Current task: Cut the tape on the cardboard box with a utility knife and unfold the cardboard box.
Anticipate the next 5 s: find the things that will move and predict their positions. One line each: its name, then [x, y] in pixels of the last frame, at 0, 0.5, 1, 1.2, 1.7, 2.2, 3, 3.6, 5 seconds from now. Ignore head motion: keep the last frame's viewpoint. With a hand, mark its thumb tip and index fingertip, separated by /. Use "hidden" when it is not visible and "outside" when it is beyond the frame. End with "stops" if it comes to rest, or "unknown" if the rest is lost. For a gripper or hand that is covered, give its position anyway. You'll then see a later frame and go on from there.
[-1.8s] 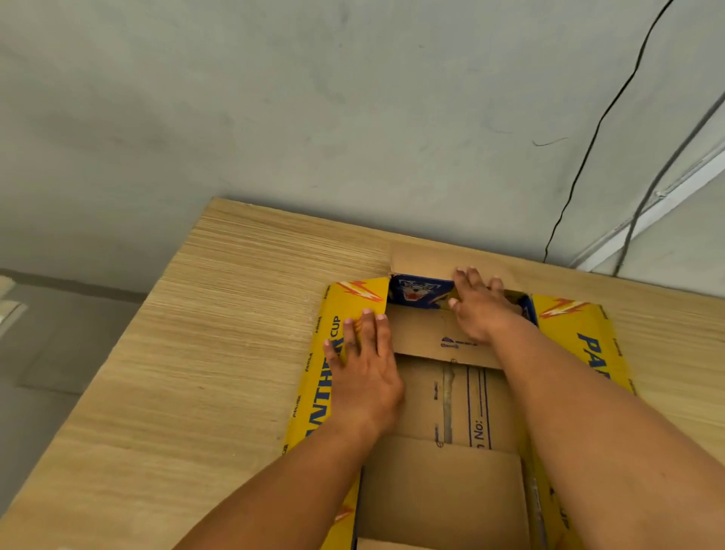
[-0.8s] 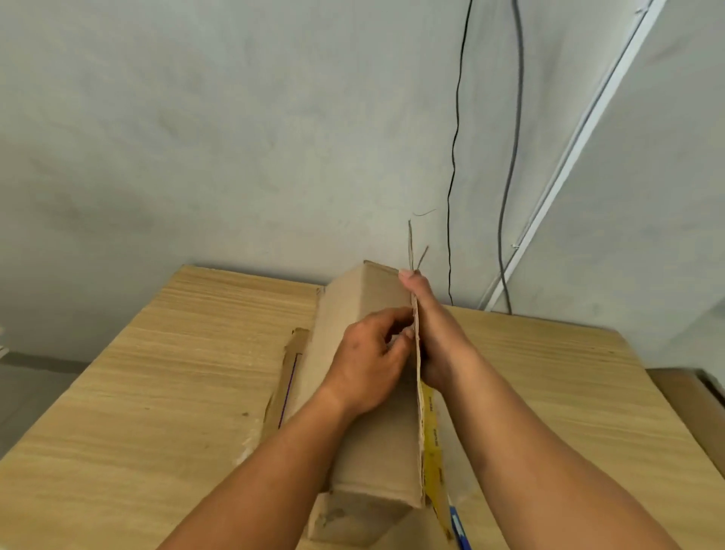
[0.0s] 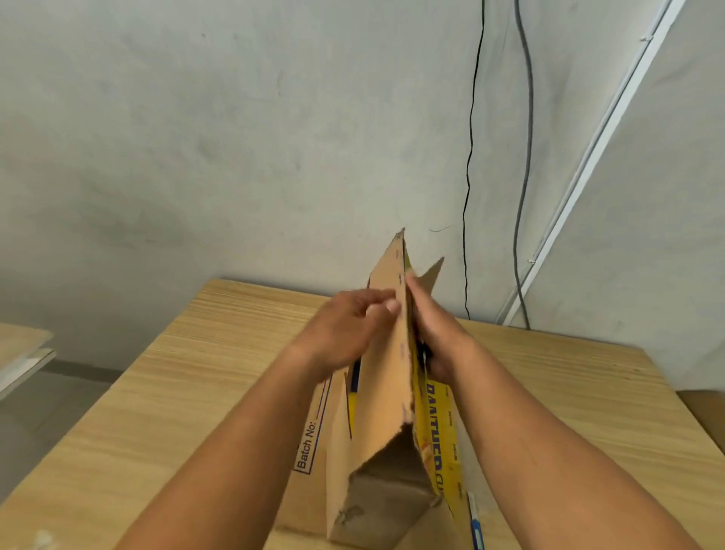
cardboard box with yellow Panther print: [383, 403] [381, 442] [363, 459] [359, 417] [342, 372] [328, 353] [387, 413] [385, 378] [399, 380]
left hand: [400, 300]/[402, 294] [360, 360]/[343, 365] [345, 410]/[353, 453] [352, 341]/[367, 358] [353, 250]/[349, 274] [407, 472]/[348, 343] [361, 369]/[347, 360] [339, 343]/[321, 352] [379, 385]/[315, 345]
right hand: [403, 261]/[375, 293] [396, 316]/[397, 293] [400, 311]/[399, 279] [405, 312]/[408, 274] [403, 318]/[406, 277] [440, 283]/[437, 303] [434, 400]/[494, 375] [449, 384]/[484, 352] [417, 397]/[465, 368]

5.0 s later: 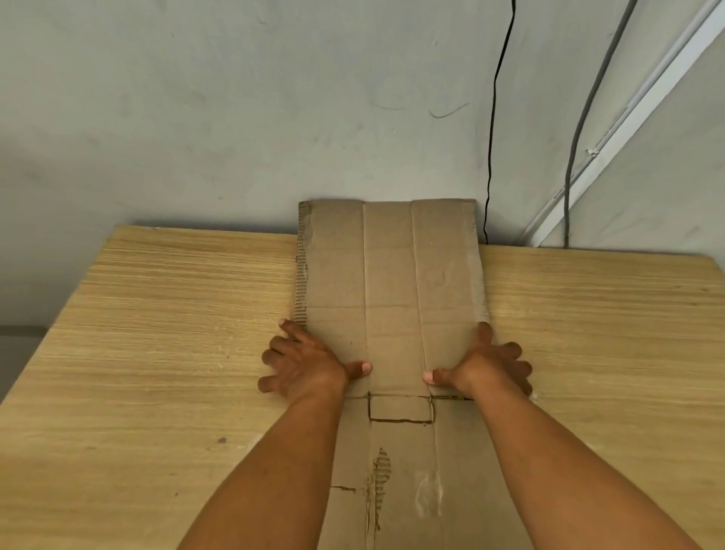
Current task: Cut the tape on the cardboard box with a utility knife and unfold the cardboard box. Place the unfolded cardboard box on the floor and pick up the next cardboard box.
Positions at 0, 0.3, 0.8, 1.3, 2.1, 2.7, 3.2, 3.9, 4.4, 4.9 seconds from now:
cardboard box with yellow Panther print: [399, 397] [399, 399] [388, 431] [230, 426] [131, 396] [100, 408] [195, 395] stops
left hand: [371, 367]/[275, 322] [361, 360]/[285, 352] [315, 374]/[263, 378] [130, 370]/[77, 377] [65, 344]/[33, 361] [187, 352]/[174, 324] outside outside outside outside
right hand: [424, 378]/[487, 325] [422, 377]/[494, 336] [448, 377]/[496, 367] [322, 349]/[334, 346] [221, 354]/[261, 349] [259, 379]/[288, 354] outside outside outside outside

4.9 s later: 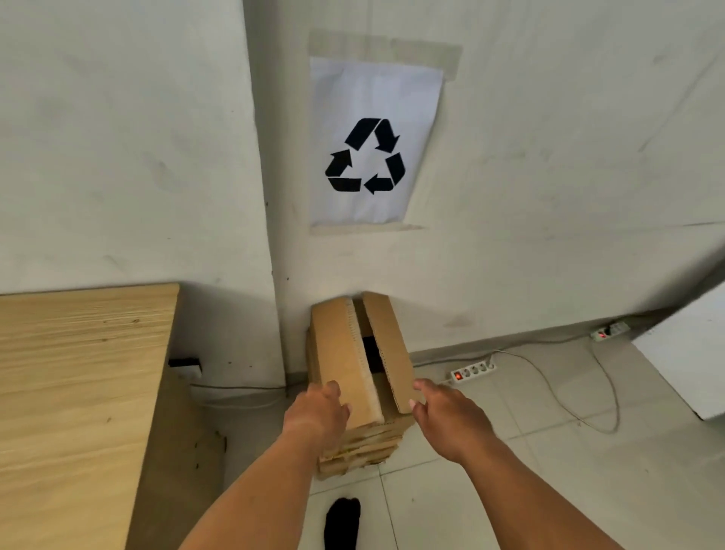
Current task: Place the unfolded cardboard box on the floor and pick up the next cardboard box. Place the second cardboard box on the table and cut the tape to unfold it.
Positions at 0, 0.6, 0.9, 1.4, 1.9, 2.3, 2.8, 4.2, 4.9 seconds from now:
taped brown cardboard box: [362, 358] [366, 358] [368, 357] [367, 351] [317, 337] outside hidden outside outside
left hand: [349, 400]/[337, 390] [351, 378]/[312, 353] [355, 372]/[325, 383] [355, 358]/[317, 381] [300, 353]/[235, 400] unknown
right hand: [411, 395]/[412, 376] [403, 362]/[410, 345] [388, 362]/[401, 372] [397, 348]/[404, 352] [364, 325]/[382, 328] outside/[34, 496] unknown

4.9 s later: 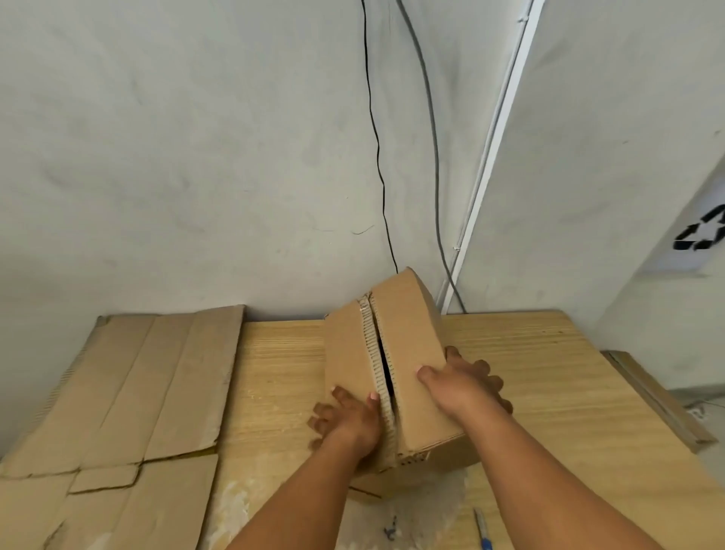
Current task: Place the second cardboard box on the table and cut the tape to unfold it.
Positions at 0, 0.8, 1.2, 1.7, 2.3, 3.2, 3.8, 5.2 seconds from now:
taped brown cardboard box: [391, 380] [361, 380] [337, 386] [319, 397] [317, 418] [336, 451] [346, 453] [340, 448]
blue utility knife: [484, 536] [484, 536] hidden hidden hidden hidden outside [330, 344]
left hand: [367, 387]/[327, 385] [351, 357]/[356, 370] [328, 363]/[314, 331] [316, 400]/[312, 359] [305, 445]/[285, 400] [328, 432]/[305, 403] [327, 426]/[305, 401] [310, 345]/[316, 335]
right hand: [422, 362]/[448, 348] [359, 351]/[357, 324] [340, 344]/[350, 323] [325, 390]/[328, 370] [321, 448]/[329, 403] [361, 455]/[379, 417] [473, 540]/[488, 546] [331, 349]/[336, 339]

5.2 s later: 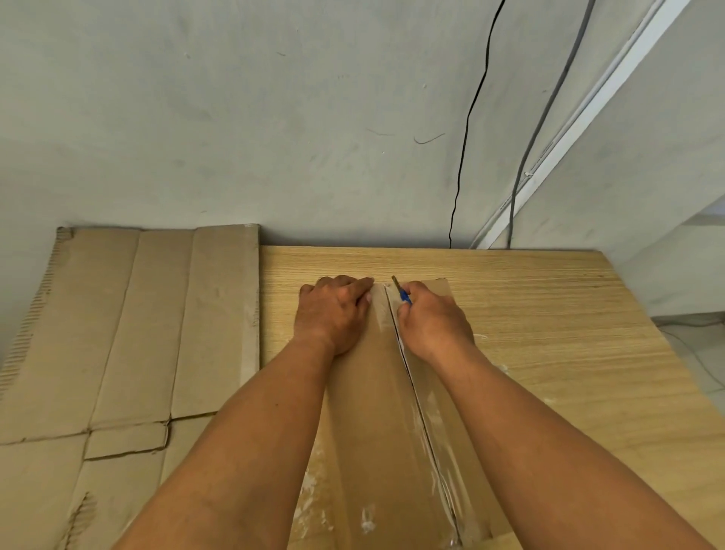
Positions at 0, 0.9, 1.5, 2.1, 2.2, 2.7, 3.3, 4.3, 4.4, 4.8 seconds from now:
taped brown cardboard box: [410, 408] [408, 408] [410, 409] [413, 413] [421, 414] [413, 411] [413, 419] [434, 445] [435, 443] [441, 445]
blue utility knife: [403, 295] [393, 298] [390, 300] hidden hidden hidden hidden [598, 533] [570, 514] outside
left hand: [369, 290]/[370, 275] [370, 290]/[371, 277] [370, 290]/[370, 277] [370, 292]/[372, 277] [372, 292]/[374, 279] [371, 296]/[369, 281] [436, 395]/[426, 349] outside/[441, 434] outside/[448, 433] outside/[449, 434]
right hand: [404, 300]/[403, 285] [405, 307]/[392, 291] [408, 320]/[391, 294] [455, 470]/[431, 450] [464, 515]/[445, 499] outside/[459, 523] outside/[462, 526] [588, 487]/[577, 486] [564, 484]/[552, 479] outside

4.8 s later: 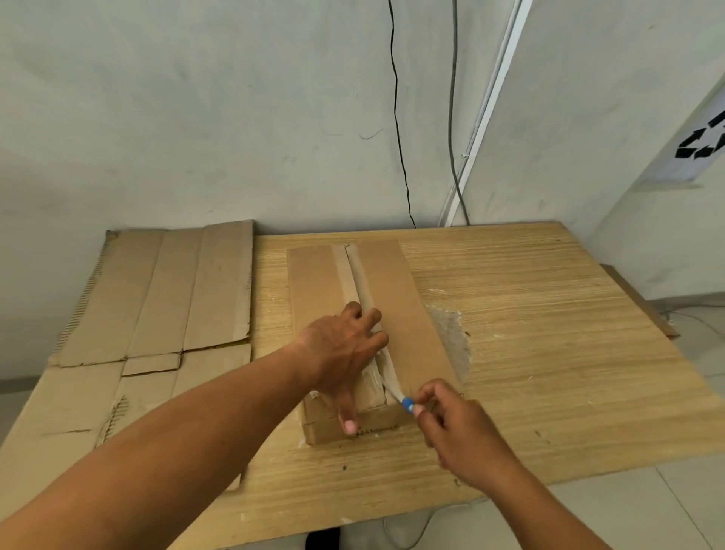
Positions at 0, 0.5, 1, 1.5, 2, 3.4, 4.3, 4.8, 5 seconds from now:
taped brown cardboard box: [368, 336] [366, 337] [365, 340] [371, 337] [372, 338] [384, 310] [412, 297] stops
blue utility knife: [408, 404] [394, 420] [433, 405] [405, 425] [456, 413] [490, 319] [471, 326] [450, 354] [433, 368]
left hand: [355, 431]/[380, 334] [358, 434]/[381, 332] [367, 414]/[373, 327] [398, 338]/[374, 336] [395, 337]/[374, 333] [390, 374]/[427, 294] [356, 367]/[431, 308] [356, 367]/[430, 312] [363, 362]/[434, 306]
right hand: [414, 407]/[414, 410] [395, 424]/[395, 434] [437, 408]/[437, 419] [405, 432]/[406, 417] [456, 422]/[455, 406] [470, 314]/[481, 298] [478, 329]/[480, 337] [451, 357]/[460, 368] [435, 370]/[441, 380]

